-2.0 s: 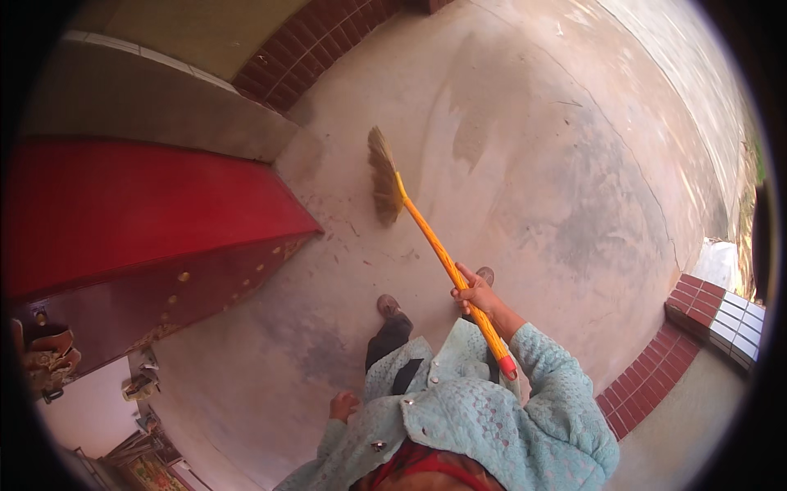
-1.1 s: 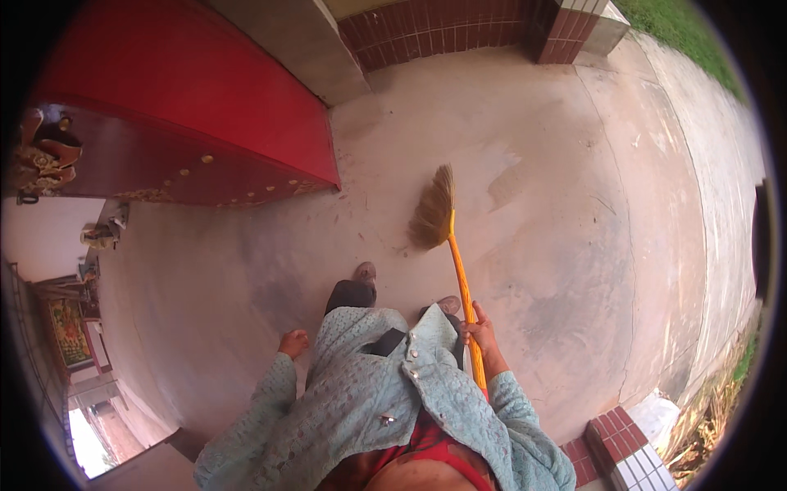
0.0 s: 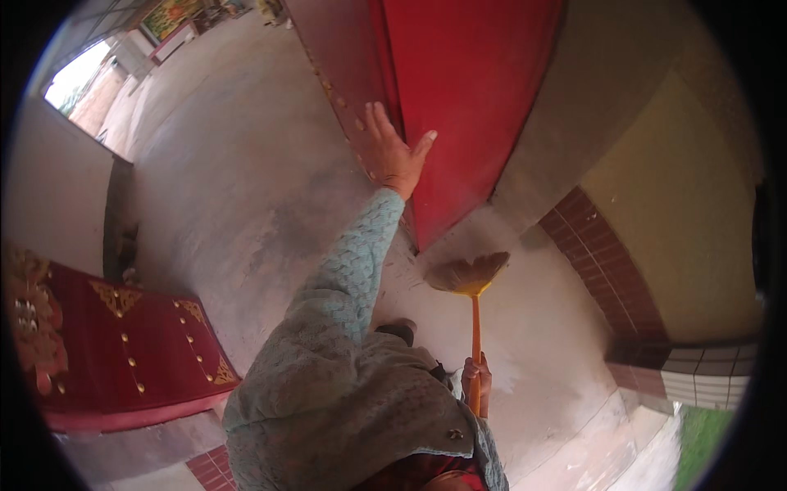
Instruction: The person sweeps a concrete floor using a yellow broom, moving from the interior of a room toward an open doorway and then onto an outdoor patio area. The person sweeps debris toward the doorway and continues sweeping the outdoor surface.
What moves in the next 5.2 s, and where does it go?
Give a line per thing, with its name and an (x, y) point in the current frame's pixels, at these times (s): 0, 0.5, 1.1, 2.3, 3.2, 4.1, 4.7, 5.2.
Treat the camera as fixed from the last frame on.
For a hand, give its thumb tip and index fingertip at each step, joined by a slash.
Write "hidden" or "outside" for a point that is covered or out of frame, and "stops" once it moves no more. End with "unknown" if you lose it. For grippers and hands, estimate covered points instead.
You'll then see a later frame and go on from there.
yellow-handled straw broom: (476, 325) (531, 360) hidden (561, 372) (585, 299) (621, 389) (625, 380) (608, 375)
left hand: (431, 134)/(378, 106) (419, 136)/(377, 117) (422, 135)/(380, 120) (400, 127)/(365, 113) (397, 129)/(360, 121) (463, 272)/(452, 270) (483, 280)/(474, 277) (547, 292)/(538, 287)
right hand: (478, 363)/(483, 353) (539, 364)/(537, 367) (499, 294)/(501, 295) (571, 398)/(568, 396) (584, 333)/(586, 323) (613, 405)/(613, 400) (615, 395)/(614, 393) (602, 395)/(600, 391)

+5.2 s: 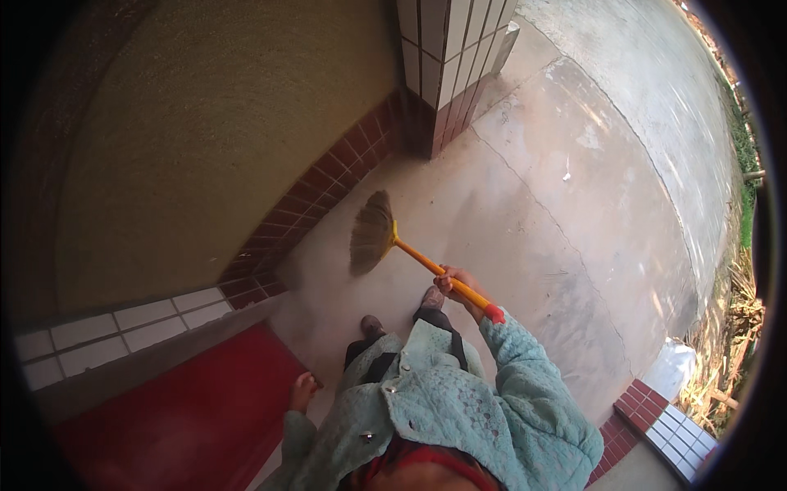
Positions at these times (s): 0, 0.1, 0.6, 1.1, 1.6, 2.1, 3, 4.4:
yellow-handled straw broom: (421, 259) (441, 247) (501, 228) (501, 225) (521, 346) (448, 341) (536, 136) (544, 163)
left hand: (312, 378)/(312, 374) (307, 384)/(306, 379) (312, 381)/(311, 375) (318, 233)/(317, 218) (454, 34)/(461, 9) (468, 2)/outside (455, 6)/(461, 7) (455, 5)/(458, 3)
right hand: (445, 274)/(442, 267) (457, 262)/(458, 255) (508, 274)/(512, 249) (501, 264)/(511, 251) (471, 372)/(488, 368) (433, 337)/(434, 340) (528, 141)/(531, 142) (529, 165)/(535, 178)

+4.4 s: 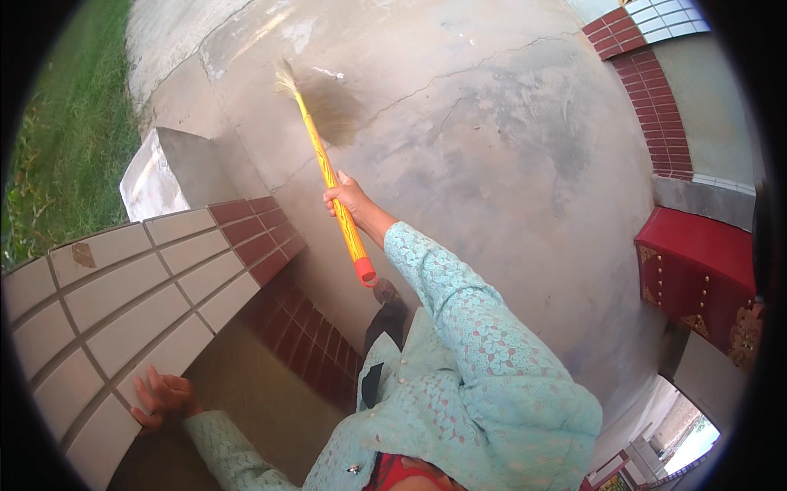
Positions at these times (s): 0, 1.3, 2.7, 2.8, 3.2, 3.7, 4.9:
yellow-handled straw broom: (323, 163) (467, 176) (489, 135) (456, 116) (445, 40) (502, 28) (363, 149)
left hand: (156, 378)/(150, 368) (158, 369)/(148, 371) (163, 366)/(149, 366) (164, 369)/(152, 369) (172, 368)/(156, 369) (172, 372)/(144, 374) (79, 286)/(53, 275)
right hand: (327, 197)/(343, 172) (437, 197)/(462, 193) (486, 162)/(489, 157) (459, 143)/(462, 137) (472, 62)/(470, 58) (501, 40)/(502, 44) (417, 97)/(398, 121)

